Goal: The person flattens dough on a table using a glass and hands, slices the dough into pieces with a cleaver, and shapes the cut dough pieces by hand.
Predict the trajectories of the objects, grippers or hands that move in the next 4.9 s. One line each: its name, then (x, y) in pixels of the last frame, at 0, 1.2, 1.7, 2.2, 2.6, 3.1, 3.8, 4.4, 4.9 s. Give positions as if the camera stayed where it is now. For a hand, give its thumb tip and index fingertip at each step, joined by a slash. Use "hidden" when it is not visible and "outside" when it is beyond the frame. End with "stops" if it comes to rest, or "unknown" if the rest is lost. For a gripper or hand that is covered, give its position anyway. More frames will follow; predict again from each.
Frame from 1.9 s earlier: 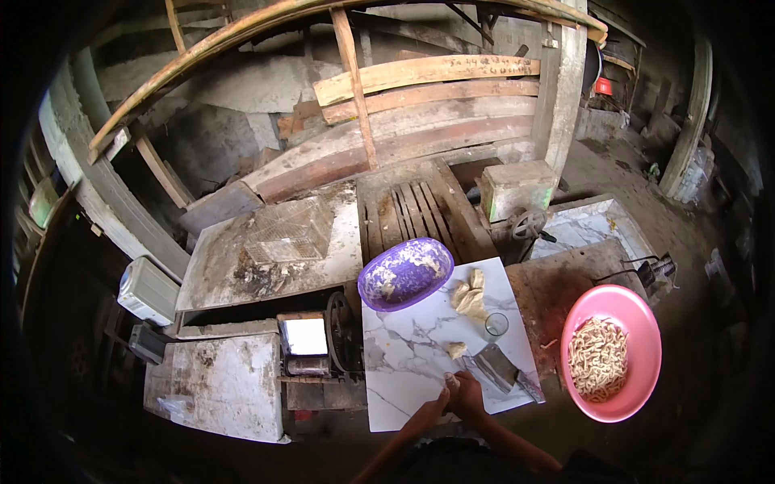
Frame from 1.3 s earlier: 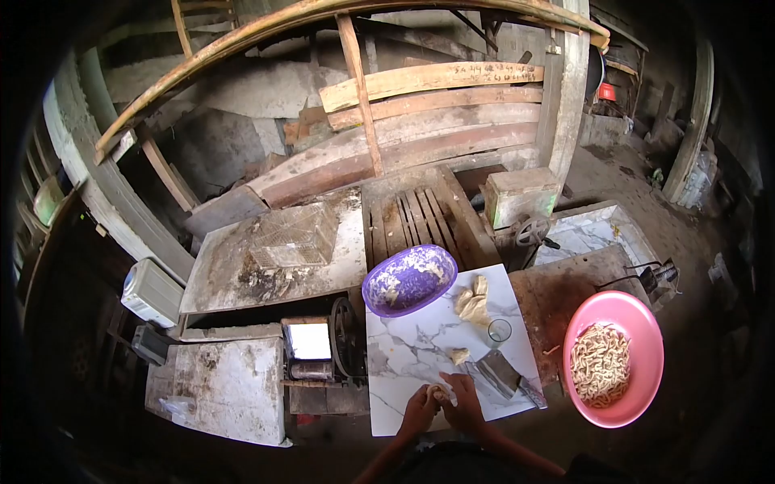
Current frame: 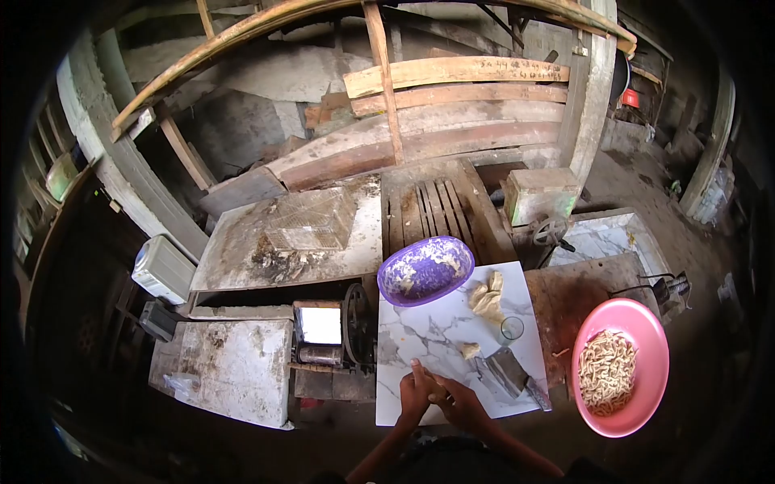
pale yellow dough piece: (437, 392) (447, 389) (447, 391) (449, 392) (450, 388) stops
left hand: (417, 360)/(433, 382) (437, 374)/(449, 388) (442, 376)/(445, 391) (444, 368)/(443, 383) (436, 369)/(447, 390) (446, 365)/(444, 388) (447, 366)/(447, 385) (433, 363)/(437, 384) (442, 363)/(452, 379)
right hand: (430, 397)/(434, 384) (440, 403)/(443, 371) (445, 395)/(448, 384) (445, 392)/(453, 394) (450, 386)/(456, 386) (448, 397)/(452, 384) (456, 383)/(455, 378) (448, 391)/(451, 381) (447, 388)/(449, 376)

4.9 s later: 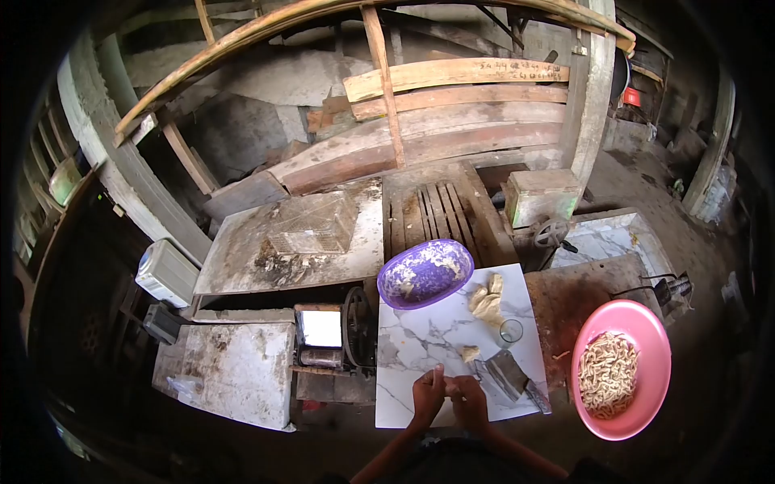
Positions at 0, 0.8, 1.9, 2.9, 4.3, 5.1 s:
left hand: (439, 366)/(450, 382) (435, 366)/(427, 383) (427, 367)/(445, 383) (442, 380)/(451, 379) (447, 398)/(446, 378) (448, 389)/(442, 367)
right hand: (444, 391)/(447, 379) (445, 394)/(445, 390) (439, 402)/(439, 388) (451, 391)/(452, 375) (460, 389)/(460, 375) (466, 384)/(459, 367)

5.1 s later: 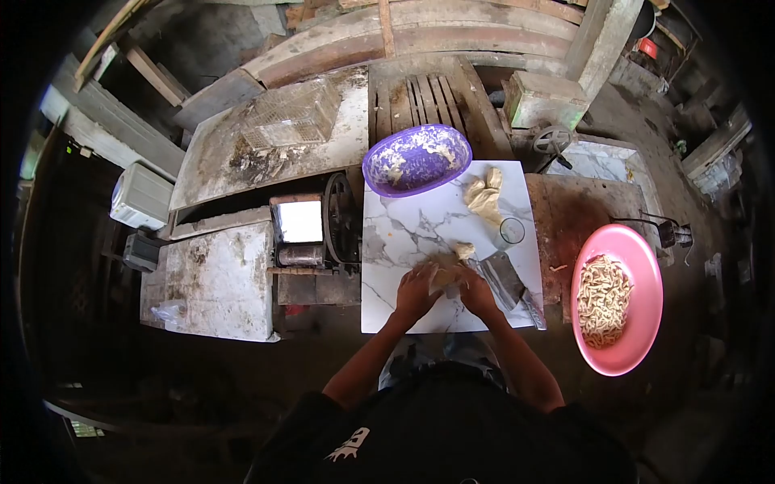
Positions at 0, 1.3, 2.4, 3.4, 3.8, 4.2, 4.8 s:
pale yellow dough piece: (444, 280) (432, 294) (438, 291) (459, 283) (456, 269) (455, 277) (458, 259)
left hand: (441, 291)/(434, 265) (426, 289)/(416, 277) (432, 296)/(432, 284) (453, 291)/(450, 282) (450, 271)/(442, 264) (451, 280)/(449, 272) (452, 255)/(443, 256)
right hand: (461, 286)/(453, 266) (444, 289)/(446, 286) (446, 300)/(445, 288) (467, 282)/(473, 278) (469, 268)/(469, 269) (465, 284)/(467, 275) (469, 258)/(470, 256)

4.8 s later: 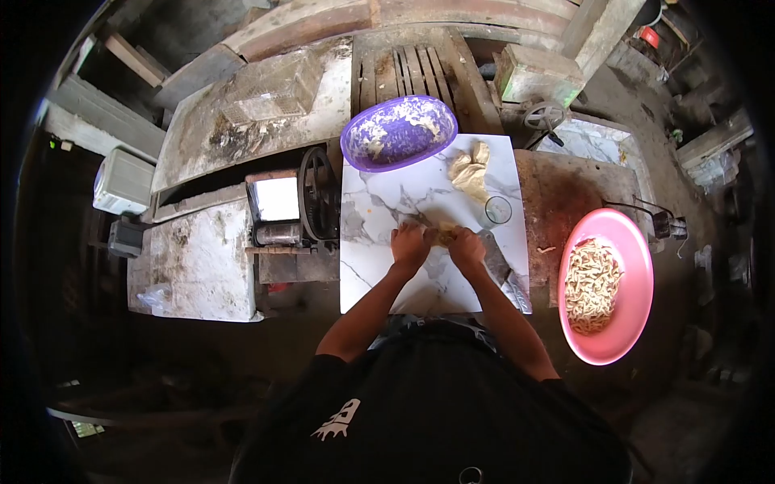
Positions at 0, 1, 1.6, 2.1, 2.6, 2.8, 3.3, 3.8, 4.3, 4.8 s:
pale yellow dough piece: (441, 237) (410, 252) (409, 240) (410, 200) (411, 200) (410, 201) (406, 259) (406, 252) (405, 258) (396, 247)
left hand: (435, 234)/(425, 234) (404, 256)/(399, 245) (408, 243)/(398, 243) (407, 206)/(401, 198) (404, 197)/(404, 179) (401, 196)/(404, 188) (403, 261)/(403, 254) (397, 246)/(389, 244) (401, 260)/(400, 250) (399, 254)/(397, 243)
right hand: (452, 237)/(453, 234) (421, 250)/(424, 242) (412, 249)/(419, 245) (418, 198)/(420, 194) (419, 199)/(412, 187) (418, 199)/(409, 186) (408, 268)/(409, 256) (416, 243)/(423, 242) (412, 264)/(415, 254) (399, 244)/(404, 246)

